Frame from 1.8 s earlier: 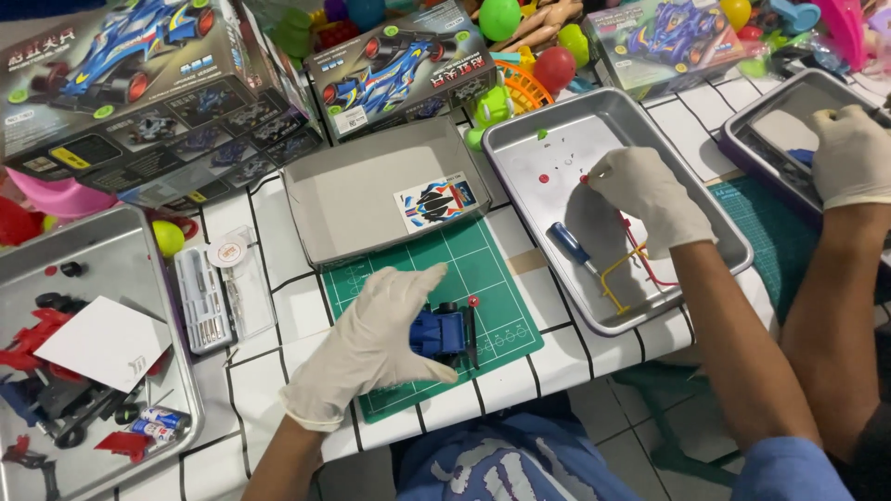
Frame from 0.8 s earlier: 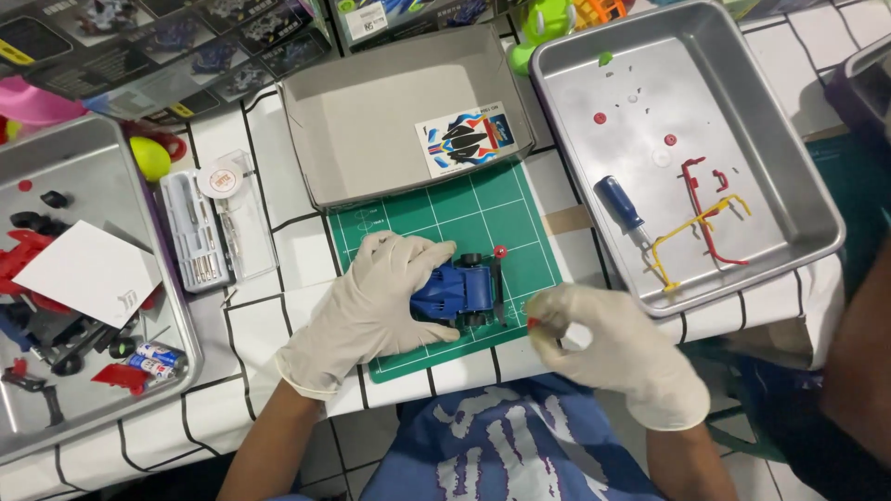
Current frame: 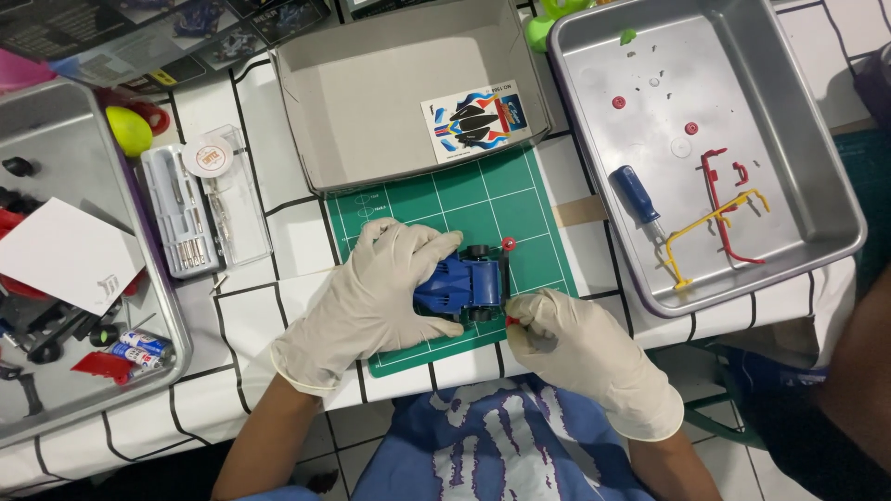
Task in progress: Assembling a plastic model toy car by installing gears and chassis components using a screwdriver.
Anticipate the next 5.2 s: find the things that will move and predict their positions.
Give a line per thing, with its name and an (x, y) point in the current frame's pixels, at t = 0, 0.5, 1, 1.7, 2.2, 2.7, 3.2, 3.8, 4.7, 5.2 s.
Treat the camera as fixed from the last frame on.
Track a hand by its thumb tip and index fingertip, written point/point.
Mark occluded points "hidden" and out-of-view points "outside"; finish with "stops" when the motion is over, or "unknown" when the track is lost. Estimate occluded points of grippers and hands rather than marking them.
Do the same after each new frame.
left hand: (457, 338)/(464, 237) (461, 339)/(454, 235) (472, 344)/(461, 237) (472, 347)/(462, 244) (470, 344)/(463, 236) (469, 348)/(462, 235) (471, 328)/(466, 232) stops
right hand: (511, 336)/(512, 318) (542, 356)/(544, 312) (726, 57)/(693, 58) (676, 102)/(665, 62) (561, 291)/(565, 255) (542, 303)/(552, 266) (519, 324)/(516, 287) (520, 326)/(509, 298) stops

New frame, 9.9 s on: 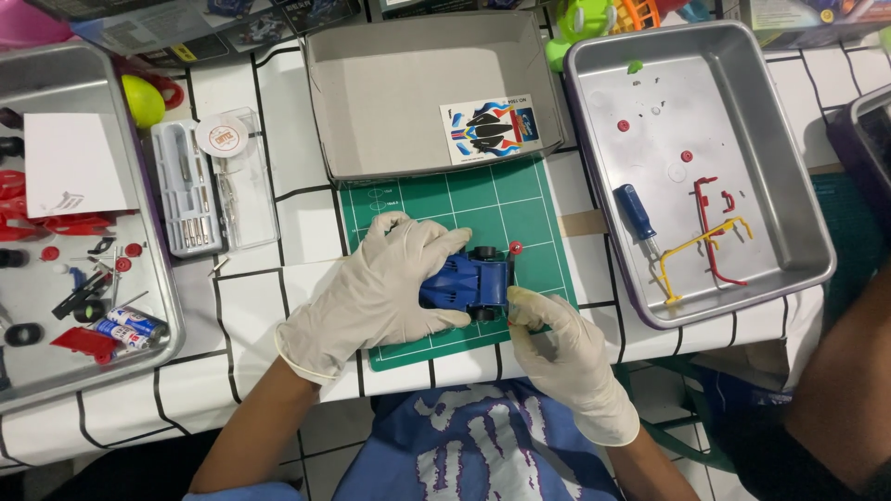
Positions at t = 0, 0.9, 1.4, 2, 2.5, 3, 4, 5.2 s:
blue toy car: (458, 284) (460, 281) (460, 281) (460, 281) (460, 281) (454, 269) stops
blue-handled screwdriver: (636, 218) (636, 218) (636, 218) (636, 218) (632, 212) (743, 241) (573, 292) (571, 310)
left hand: (471, 323)/(471, 235) (471, 326)/(466, 231) (470, 325)/(469, 231) (468, 324)/(470, 232) (485, 348)/(479, 233) (510, 323)/(504, 222) (519, 320)/(508, 220) (519, 318)/(506, 221)
right hand: (518, 322)/(512, 302) (603, 447)/(587, 454) (471, 465)/(468, 428) (554, 456)/(545, 447) (644, 204)/(667, 205) (758, 230)/(759, 215) (588, 283)/(574, 274) (553, 310)/(556, 290)

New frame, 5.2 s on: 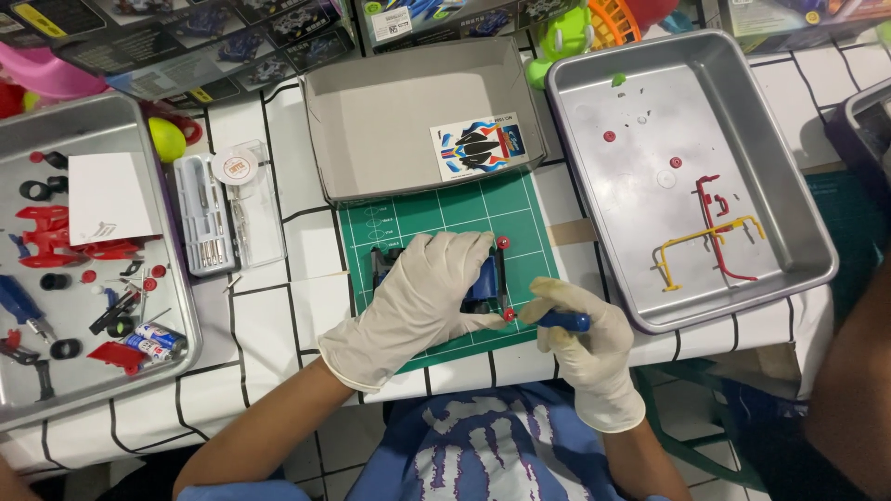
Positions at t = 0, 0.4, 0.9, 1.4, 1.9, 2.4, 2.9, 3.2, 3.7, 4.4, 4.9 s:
blue toy car: (448, 280) (448, 280) (446, 279) (447, 280) (446, 281) (445, 281) (447, 282) (448, 283) (449, 284) (464, 274) (477, 277)
blue-handled screwdriver: (558, 320) (551, 329) (558, 331) (557, 335) (564, 334) (625, 351) (671, 216) (641, 218) (635, 222) stops
small red roller: (508, 315) (508, 315) (508, 315) (508, 315) (508, 315) (508, 315) (508, 315) (508, 315) (508, 315) (506, 331) (514, 341)
small red roller: (608, 136) (608, 136) (608, 136) (608, 136) (608, 136) (608, 136) (608, 136) (608, 136) (618, 138) (648, 130) (553, 280)
left hand: (509, 329)/(493, 236) (506, 331)/(491, 237) (503, 333)/(490, 237) (507, 333)/(491, 236) (504, 333)/(491, 235) (505, 335)/(482, 237) (512, 336)/(485, 236) (510, 343)/(487, 226) (436, 333)/(387, 237) (423, 301)/(414, 225) (466, 271)/(423, 228)
right hand: (535, 319)/(538, 300) (521, 325)/(528, 315) (535, 332)/(537, 318) (528, 332)/(536, 321) (546, 335)/(548, 318) (624, 355)/(618, 332) (658, 210)/(673, 218) (625, 209)/(666, 239) (631, 146)/(628, 129) (640, 150)/(648, 123) (562, 289)/(558, 268)

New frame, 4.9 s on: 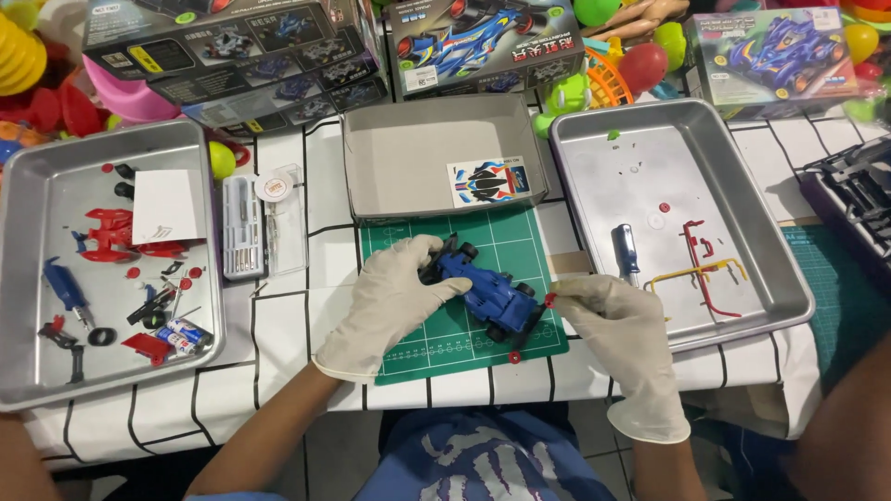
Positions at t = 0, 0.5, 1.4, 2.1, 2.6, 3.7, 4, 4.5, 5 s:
blue toy car: (482, 292) (452, 300) (465, 307) stops
small red roller: (514, 356) (451, 369) (427, 370) stops
small red roller: (550, 296) (537, 284) (518, 266) (500, 252) stops
left hand: (473, 285)/(436, 247) (435, 267)/(430, 236) (457, 267)/(471, 248) (458, 267)/(470, 247) (459, 269)/(470, 248) (454, 260)/(457, 233) (456, 258)/(458, 236) (455, 259)/(457, 236) (458, 267)/(459, 241)
right hand: (558, 306)/(555, 286) (536, 277)/(526, 270) (514, 278)/(520, 259) (501, 261)/(504, 245) (498, 264)/(504, 244) (644, 158)/(645, 145) (642, 157)/(643, 149) (638, 166)/(638, 152) (515, 273)/(526, 258)

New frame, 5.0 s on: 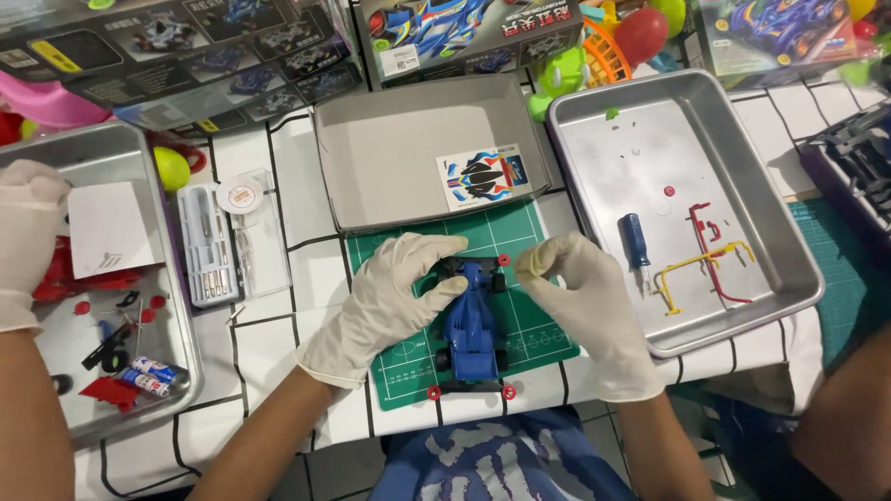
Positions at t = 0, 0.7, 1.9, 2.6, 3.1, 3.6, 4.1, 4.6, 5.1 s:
left hand: (464, 283)/(461, 251) (462, 278)/(461, 246) (463, 280)/(460, 247) (467, 286)/(462, 247) (466, 286)/(461, 246) (465, 286)/(462, 246) (464, 287)/(462, 248) (466, 289)/(462, 252) (504, 299)/(482, 246)
right hand: (525, 282)/(537, 267) (507, 262)/(524, 252) (500, 258)/(512, 255) (504, 267)/(507, 256) (504, 265)/(506, 251) (506, 262)/(504, 247) (504, 265)/(502, 252) (523, 269)/(520, 258) (620, 240)/(641, 241)

